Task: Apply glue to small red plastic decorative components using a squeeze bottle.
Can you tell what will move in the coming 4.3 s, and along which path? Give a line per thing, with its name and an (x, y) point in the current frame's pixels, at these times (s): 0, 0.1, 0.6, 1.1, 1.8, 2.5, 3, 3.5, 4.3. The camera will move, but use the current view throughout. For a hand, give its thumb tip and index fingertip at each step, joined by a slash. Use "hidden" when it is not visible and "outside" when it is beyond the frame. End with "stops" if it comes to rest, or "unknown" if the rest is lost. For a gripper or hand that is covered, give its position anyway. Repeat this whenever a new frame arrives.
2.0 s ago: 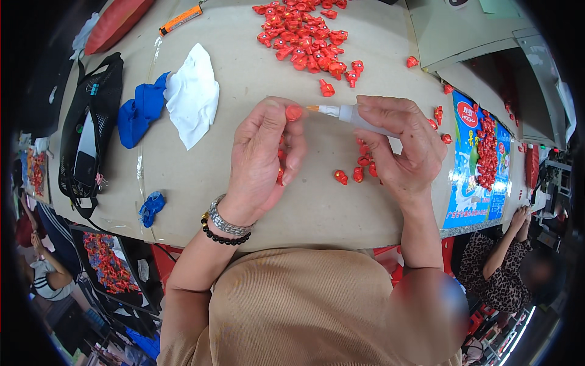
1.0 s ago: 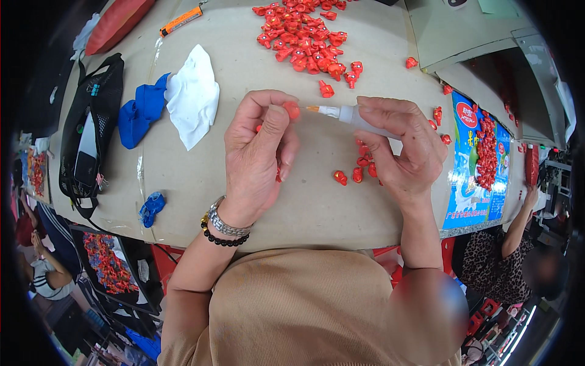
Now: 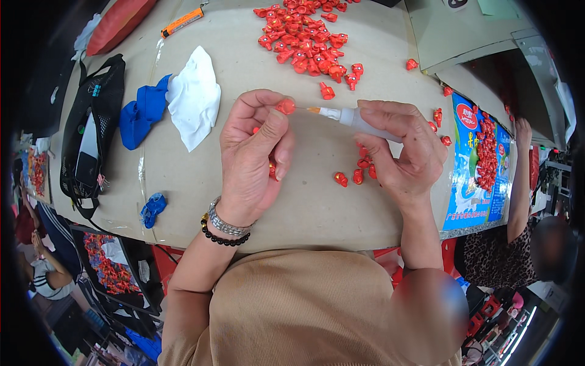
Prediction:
white squeeze glue bottle: (364, 120) (364, 120) (369, 119) (367, 121) (365, 123) (362, 126) (359, 128) (356, 126) (409, 93)
small red plastic cap piece: (286, 107) (286, 107) (285, 107) (281, 112) (286, 118) (287, 120) (281, 114) (278, 108) (277, 105)
handful of small red plastic pieces: (272, 167) (272, 165) (272, 157) (277, 157) (279, 159) (279, 160) (276, 157) (275, 155) (270, 154)
left hand: (280, 110)/(281, 99) (280, 109)/(279, 98) (266, 101)/(286, 102) (254, 97)/(291, 116) (258, 98)/(294, 120) (256, 97)/(293, 124) (254, 99)/(288, 117) (253, 100)/(285, 107) (254, 100)/(284, 104)

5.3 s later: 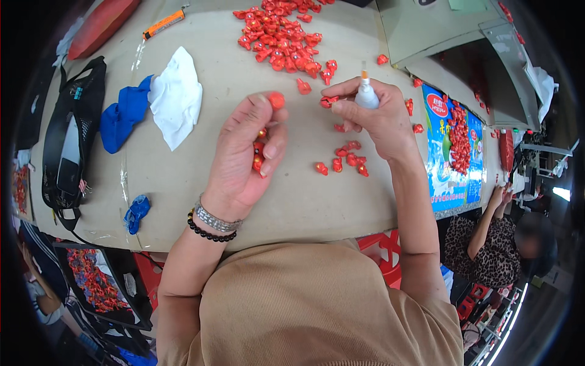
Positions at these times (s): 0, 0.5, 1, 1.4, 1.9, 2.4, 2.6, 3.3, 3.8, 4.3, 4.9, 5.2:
white squeeze glue bottle: (367, 94) (362, 105) (355, 123) (351, 128) (341, 125) (349, 134) (355, 125) (363, 112) (361, 112) stops
small red plastic cap piece: (275, 101) (291, 110) (297, 116) (297, 116) (298, 119) (309, 125) (309, 117) (321, 113) stops
small red plastic ornament piece: (328, 102) (316, 101) (310, 113) (309, 114) (307, 120) (312, 127) (312, 121) (321, 117) stops
handful of small red plastic pieces: (259, 151) (267, 162) (271, 169) (265, 134) (265, 133) (278, 140) (279, 132) hidden hidden hidden hidden hidden
left hand: (255, 97)/(276, 101) (275, 107)/(290, 110) (289, 116)/(293, 114) (290, 117)/(290, 120) (296, 120)/(292, 127) (299, 125)/(296, 132) (300, 117)/(297, 124) (311, 118)/(304, 124) (310, 119)/(302, 125) (309, 119)/(303, 125) (308, 119)/(302, 125) (306, 121)/(300, 127)
right hand: (333, 108)/(332, 101) (320, 110)/(323, 96) (311, 126)/(319, 109) (311, 128)/(319, 112) (307, 130)/(315, 119) (318, 135)/(322, 127) (322, 126)/(325, 121) (328, 115)/(334, 111) (327, 119)/(333, 113) (324, 118)/(331, 115) stops

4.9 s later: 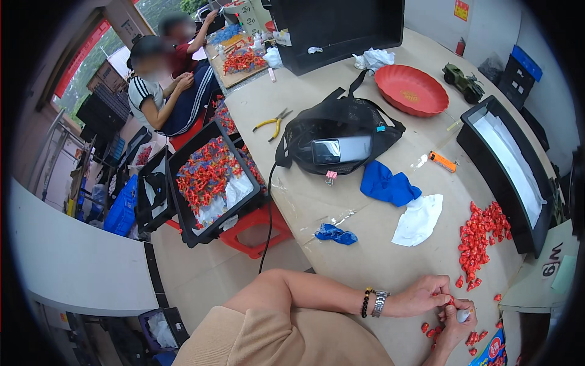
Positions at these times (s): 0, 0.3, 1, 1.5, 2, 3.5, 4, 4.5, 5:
white squeeze glue bottle: (463, 316) (463, 316) (464, 316) (463, 315) (462, 317) (483, 304) (471, 305) (466, 306) (465, 305)
left hand: (448, 297)/(442, 297) (445, 297)/(441, 297) (445, 297)/(440, 297) (444, 297)/(438, 297) (446, 298)/(439, 299) (449, 270)/(456, 278) (446, 265)/(452, 276) (445, 262)/(448, 279) (445, 263)/(445, 283)
right hand: (448, 303)/(453, 305) (448, 302)/(453, 305) (448, 304)/(454, 306) (447, 302)/(453, 305) (447, 303)/(453, 306) (475, 301)/(491, 288) (464, 308)/(480, 302) (462, 311)/(474, 302) (461, 310)/(473, 301)

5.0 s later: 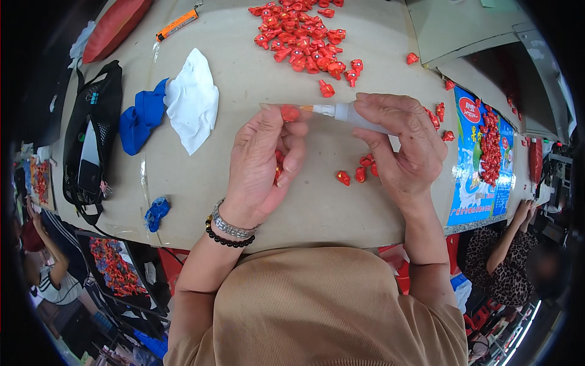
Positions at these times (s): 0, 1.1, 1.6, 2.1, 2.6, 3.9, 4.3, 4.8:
small red plastic cap piece: (290, 113) (287, 113) (287, 110) (285, 109) (278, 109) (287, 114) (289, 114) (277, 110)
left hand: (265, 104)/(300, 118) (263, 103)/(300, 118) (268, 104)/(296, 102) (277, 111)/(286, 94) (272, 112)/(276, 95) (256, 107)/(293, 105) (260, 107)/(291, 112) (247, 103)/(286, 107)
right hand: (366, 124)/(365, 104) (371, 123)/(366, 106) (371, 124)/(369, 106) (375, 124)/(372, 107) (372, 127)/(369, 111) (358, 133)/(362, 109) (362, 127)/(366, 107) (365, 129)/(368, 107)

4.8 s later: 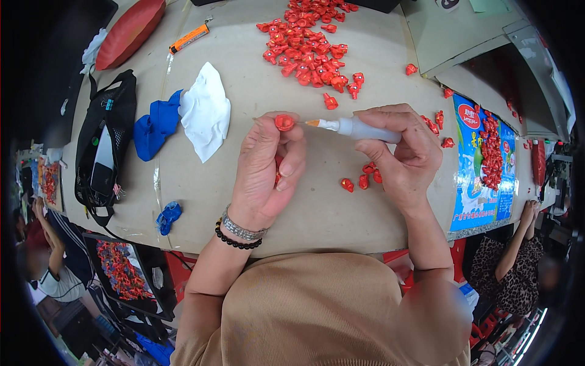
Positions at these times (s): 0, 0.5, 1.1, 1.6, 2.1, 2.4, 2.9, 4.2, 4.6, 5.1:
white squeeze glue bottle: (364, 130) (381, 116) (431, 105) (386, 134) (378, 104) (378, 116) (369, 122) (374, 133) (383, 124) (380, 134)
small red plastic cap piece: (284, 122) (287, 124) (292, 118) (299, 116) (307, 122) (314, 131) (321, 140) (334, 135) (340, 130) (338, 138)
small red plastic ornament piece: hidden (370, 144) (370, 144) (368, 136) (336, 113) (334, 126) (326, 135) (326, 134) (331, 129) (327, 138)
handful of small red plastic pieces: (278, 168) (280, 169) (281, 177) (281, 181) (285, 183) hidden hidden hidden hidden hidden
left hand: (256, 115)/(292, 119) (259, 116)/(291, 127) (268, 116)/(296, 114) (279, 117)/(302, 113) (287, 116)/(305, 127) (299, 124)/(304, 139) (308, 130)/(308, 145) (321, 130)/(322, 144) (327, 131)/(331, 140) (326, 136)/(325, 143)
right hand: (365, 138)/(366, 118) (372, 131)/(381, 102) (406, 108)/(415, 89) (374, 142)/(381, 133) (338, 121)/(337, 100) (336, 127)/(340, 115) (328, 135)/(334, 127) (340, 132)/(347, 129) (349, 122)/(356, 118) (340, 134)/(352, 130)

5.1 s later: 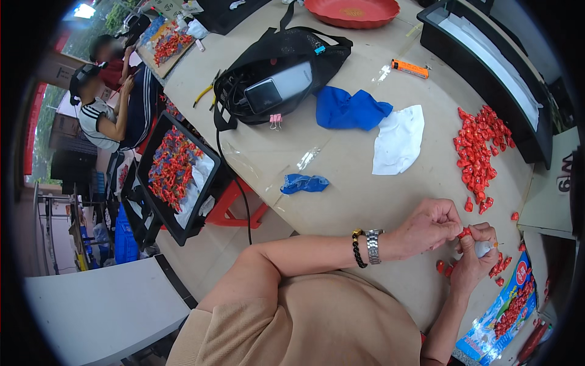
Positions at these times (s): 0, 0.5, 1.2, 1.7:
white squeeze glue bottle: (483, 248) (478, 250) (475, 240) (516, 257)
left hand: (459, 227)/(455, 231) (453, 228)/(451, 230) (455, 223)/(454, 221) (465, 236)/(466, 224)
right hand: (463, 230)/(470, 234) (456, 235)/(462, 234) (456, 231)/(462, 229) (506, 247)/(507, 246)

